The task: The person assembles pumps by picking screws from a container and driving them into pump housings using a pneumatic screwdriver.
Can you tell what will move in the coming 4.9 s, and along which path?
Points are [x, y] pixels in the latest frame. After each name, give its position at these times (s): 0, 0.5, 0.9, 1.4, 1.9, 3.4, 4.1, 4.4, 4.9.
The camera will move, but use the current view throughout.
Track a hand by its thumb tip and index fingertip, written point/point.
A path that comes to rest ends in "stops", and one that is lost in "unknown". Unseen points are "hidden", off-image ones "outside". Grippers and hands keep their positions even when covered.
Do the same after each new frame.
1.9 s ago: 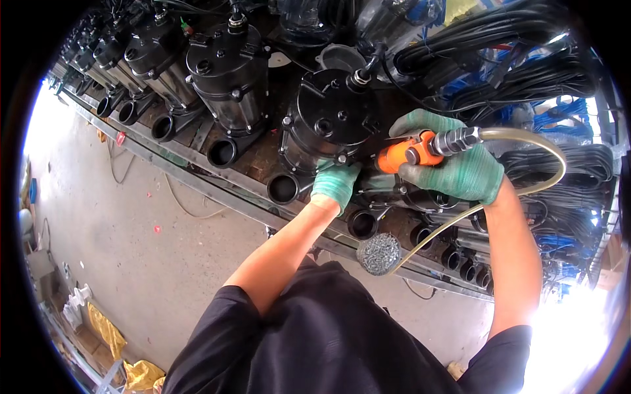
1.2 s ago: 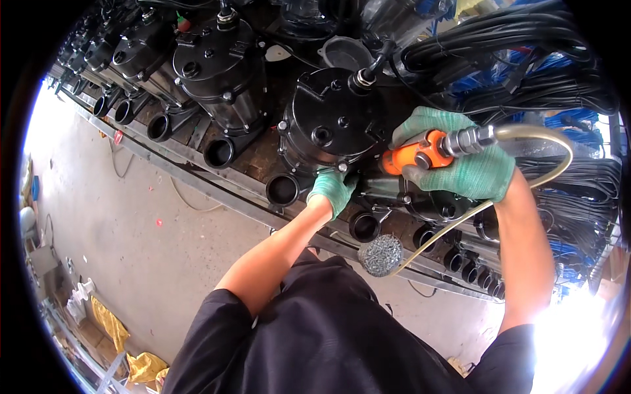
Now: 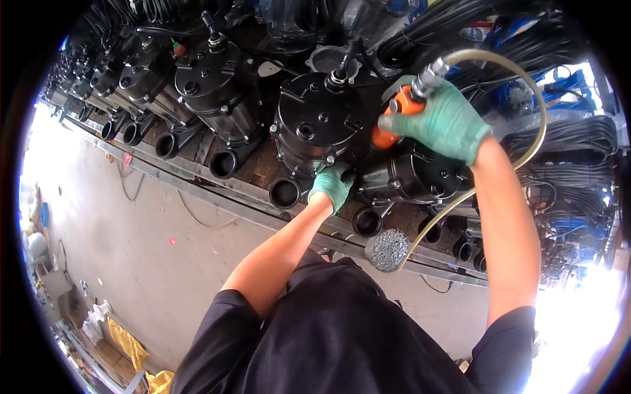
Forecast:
orange pneumatic screwdriver: [399, 111] [494, 167] [535, 298] [496, 300] [488, 293] [477, 289] [468, 277] stops
left hand: [352, 177]/[350, 171] [342, 177]/[334, 170] [383, 257]/[389, 251] [377, 249]/[377, 246] [389, 242]/[391, 237] [358, 232]/[364, 229] [390, 246]/[392, 237] [393, 243]/[390, 241] [393, 241]/[389, 243]
right hand: [387, 129]/[391, 102] [509, 176]/[512, 127] [555, 309]/[555, 284] [514, 310]/[512, 294] [507, 302]/[501, 287] [492, 293]/[487, 282] [484, 281]/[482, 271] [482, 280]/[480, 269] [482, 279]/[476, 266]

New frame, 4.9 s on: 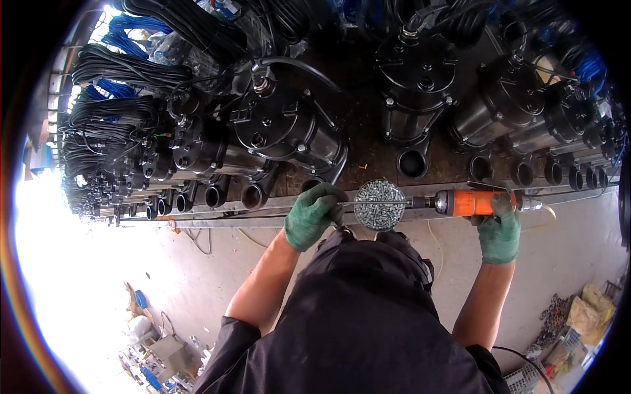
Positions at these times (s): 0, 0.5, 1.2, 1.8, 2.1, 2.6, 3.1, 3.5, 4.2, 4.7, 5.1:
orange pneumatic screwdriver: [471, 203] [471, 206] [451, 189] [425, 174] [400, 154] [334, 104] [336, 98] [340, 98] [335, 98] [362, 119] [342, 164]
small silver screw: [339, 204] [347, 198] [351, 156] [352, 152] hidden hidden hidden hidden hidden hidden hidden
left hand: [335, 197]/[341, 200] [343, 191]/[351, 193] [346, 155]/[354, 152] [350, 148]/[359, 146] [355, 146]/[361, 144] [347, 172]/[359, 174] [238, 154]/[244, 148] [291, 86]/[282, 77] [288, 85]/[278, 76] [292, 77]/[281, 77] [291, 76]/[284, 76]
right hand: [496, 198]/[489, 183] [496, 201]/[491, 186] [475, 190]/[473, 178] [436, 186]/[453, 158] [407, 168]/[414, 135] [322, 116]/[321, 93] [323, 122]/[324, 98] [323, 123]/[332, 99] [324, 126]/[322, 96] [361, 124]/[366, 79] [350, 169]/[351, 137]

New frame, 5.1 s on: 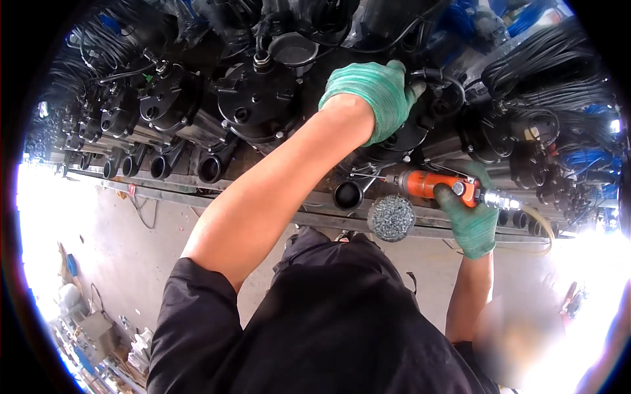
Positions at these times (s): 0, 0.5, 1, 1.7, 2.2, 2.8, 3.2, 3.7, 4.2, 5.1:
orange pneumatic screwdriver: [434, 185] [432, 184] [408, 183] [387, 180] [378, 187] [392, 179] [391, 181] [376, 163] [518, 232] [477, 281]
black and steel pump with curved handle: [389, 128] [390, 128] [390, 128] [390, 127] [390, 126] [389, 128] [390, 127] [385, 120] [354, 103] [311, 77]
left hand: [418, 88]/[389, 76] [418, 89]/[390, 72] [419, 90]/[391, 75] [420, 93]/[392, 90] [419, 93]/[388, 87] [413, 94]/[396, 80] [400, 101]/[401, 83] [415, 89]/[386, 77] [370, 50]/[340, 48] outside/[314, 10]
right hand: [440, 191]/[450, 167] [439, 190]/[452, 165] [403, 195]/[407, 164] [385, 204]/[376, 164] [375, 202]/[364, 160] [384, 198]/[383, 165] [384, 198]/[382, 163] [365, 180]/[368, 145] [536, 241]/[540, 216] [493, 282]/[489, 275]

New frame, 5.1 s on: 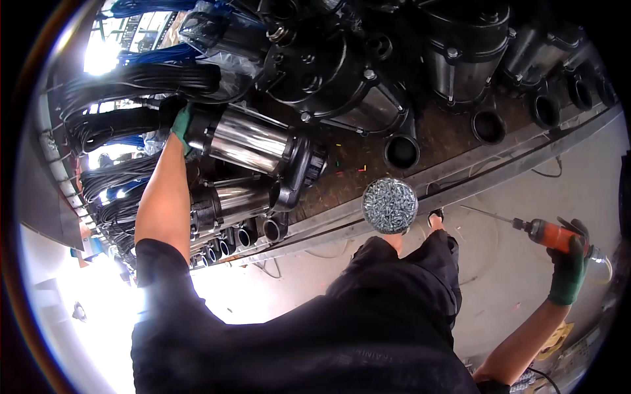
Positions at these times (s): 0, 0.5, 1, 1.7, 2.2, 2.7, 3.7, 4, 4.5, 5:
orange pneumatic screwdriver: [554, 236] [547, 231] [545, 222] [542, 216] [547, 209] [542, 205] [553, 147] [560, 144] [545, 141] [545, 141]
black and steel pump with curved handle: [246, 141] [242, 157] [246, 158] [254, 137] [283, 104] [273, 124] [269, 172] [261, 169] [268, 171] [289, 171]
left hand: [195, 97]/[207, 100] [184, 112]/[199, 109] [183, 109]/[198, 108] [205, 99]/[216, 103] [224, 83]/[223, 89] [220, 68]/[222, 76] [212, 134]/[215, 153] [221, 131]/[220, 149] [229, 198]/[243, 168] [276, 186]/[260, 163]
right hand: [575, 235]/[574, 218] [567, 232]/[564, 217] [563, 222]/[560, 207] [564, 213]/[561, 197] [574, 207]/[565, 189] [570, 204]/[562, 183] [561, 128]/[561, 134] [566, 126]/[563, 131] [349, 181]/[346, 161] [311, 152]/[304, 132]

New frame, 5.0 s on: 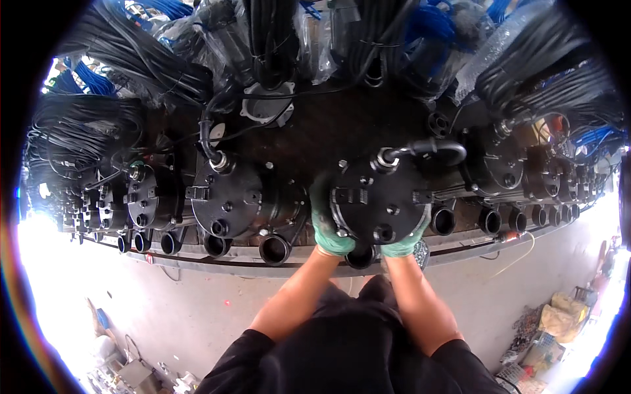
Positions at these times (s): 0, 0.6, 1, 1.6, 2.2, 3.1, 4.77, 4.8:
orange pneumatic screwdriver: [511, 235] [511, 235] [511, 235] [511, 235] [508, 230] [583, 259] [559, 248] [559, 248]
black and steel pump with curved handle: [380, 202] [387, 197] [355, 188] [346, 189] stops
left hand: [364, 211]/[333, 173] [336, 223]/[343, 154] [308, 203]/[322, 152] [305, 231]/[294, 209] [397, 261]/[391, 243] [384, 259]/[385, 241] [385, 252]/[386, 246] [385, 252]/[386, 246]
right hand: [416, 196]/[401, 171] [387, 212]/[392, 187] [389, 200]/[384, 177] [498, 251]/[496, 250] [496, 223]/[497, 227] [588, 258]/[583, 237] [566, 239]/[567, 222] [566, 239]/[567, 222]

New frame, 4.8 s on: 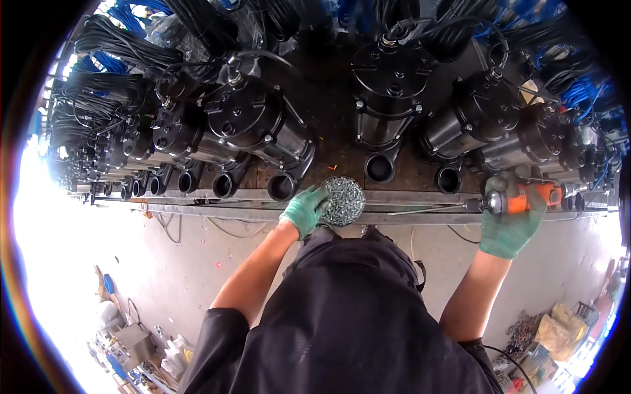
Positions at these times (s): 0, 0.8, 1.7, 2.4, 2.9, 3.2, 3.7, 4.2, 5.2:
orange pneumatic screwdriver: [518, 200] [511, 198] [516, 180] [508, 179] [511, 178] [509, 173] [459, 136] [426, 123] [408, 113]
small silver screw: hidden hidden [364, 185] [365, 183] [370, 181] [377, 180] [381, 150] hidden hidden
left hand: [326, 202]/[326, 196] [325, 203]/[326, 199] [353, 189]/[357, 187] [355, 183]/[362, 186] [356, 181]/[363, 178] [373, 186]/[376, 181] [378, 154]/[377, 150] [380, 154]/[377, 151] [379, 165]/[368, 154]
right hand: [532, 191]/[533, 169] [526, 187]/[528, 164] [528, 165]/[527, 155] [521, 166]/[520, 155] [524, 167]/[526, 153] [524, 166]/[523, 149] [464, 145]/[477, 121] [420, 143]/[439, 115] [403, 132]/[420, 110]

